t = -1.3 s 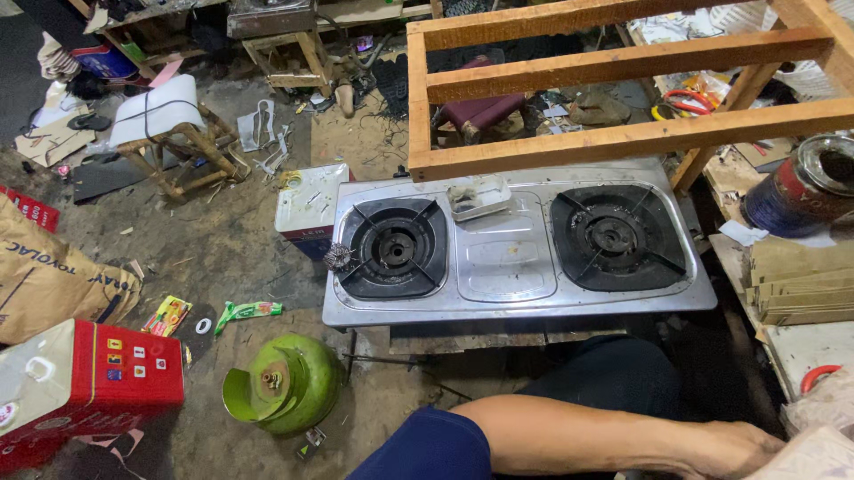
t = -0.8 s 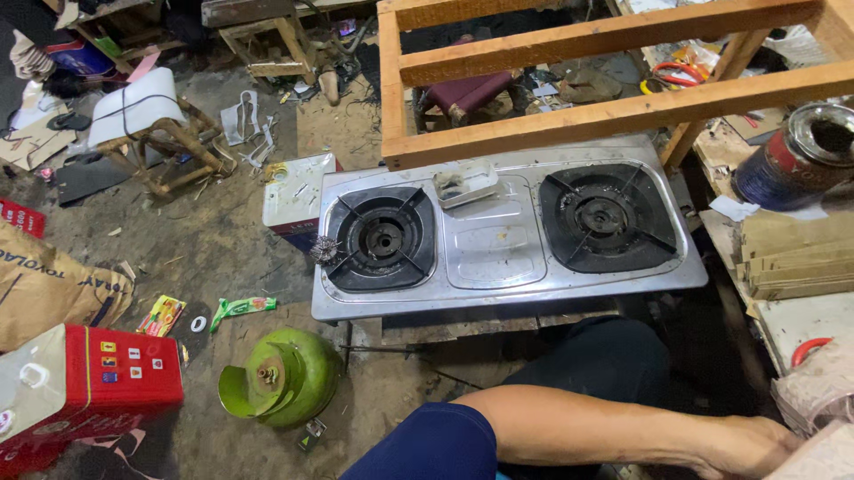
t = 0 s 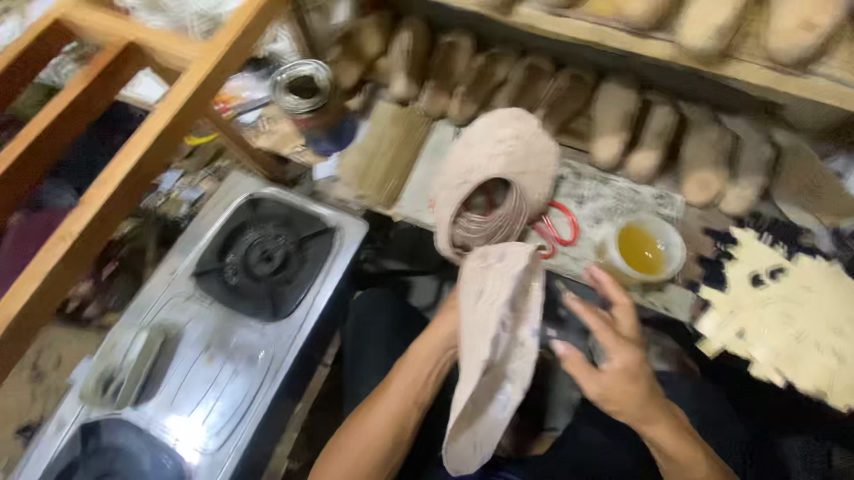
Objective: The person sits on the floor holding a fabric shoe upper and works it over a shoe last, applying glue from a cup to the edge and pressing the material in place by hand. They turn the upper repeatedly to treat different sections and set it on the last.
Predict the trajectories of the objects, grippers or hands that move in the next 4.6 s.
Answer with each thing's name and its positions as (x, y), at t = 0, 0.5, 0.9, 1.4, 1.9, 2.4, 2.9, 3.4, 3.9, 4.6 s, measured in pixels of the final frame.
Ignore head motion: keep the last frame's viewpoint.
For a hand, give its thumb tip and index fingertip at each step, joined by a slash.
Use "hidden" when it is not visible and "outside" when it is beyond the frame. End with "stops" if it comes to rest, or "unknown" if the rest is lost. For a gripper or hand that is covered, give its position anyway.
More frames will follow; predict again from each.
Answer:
pale pink lace shoe upper: (496, 349) (482, 357) (476, 350) (465, 364) (465, 354) (498, 343) (489, 345) (483, 350) (462, 341) (478, 348)
left hand: (517, 269)/(535, 265) (500, 289)/(513, 276) (487, 271)/(500, 253) (492, 324)/(499, 327) (490, 311)/(495, 330) (529, 311)/(546, 305) (516, 305)/(537, 307) (508, 326)/(521, 330) (487, 315)/(499, 324) (506, 319)/(527, 329)
right hand: (560, 349)/(567, 304) (554, 343)/(538, 321) (546, 350)/(535, 326) (593, 273)/(616, 254) (599, 309)/(607, 304) (566, 325)/(555, 297) (569, 349)/(552, 332) (565, 323)/(568, 287) (613, 287)/(625, 289) (563, 362)/(543, 344)

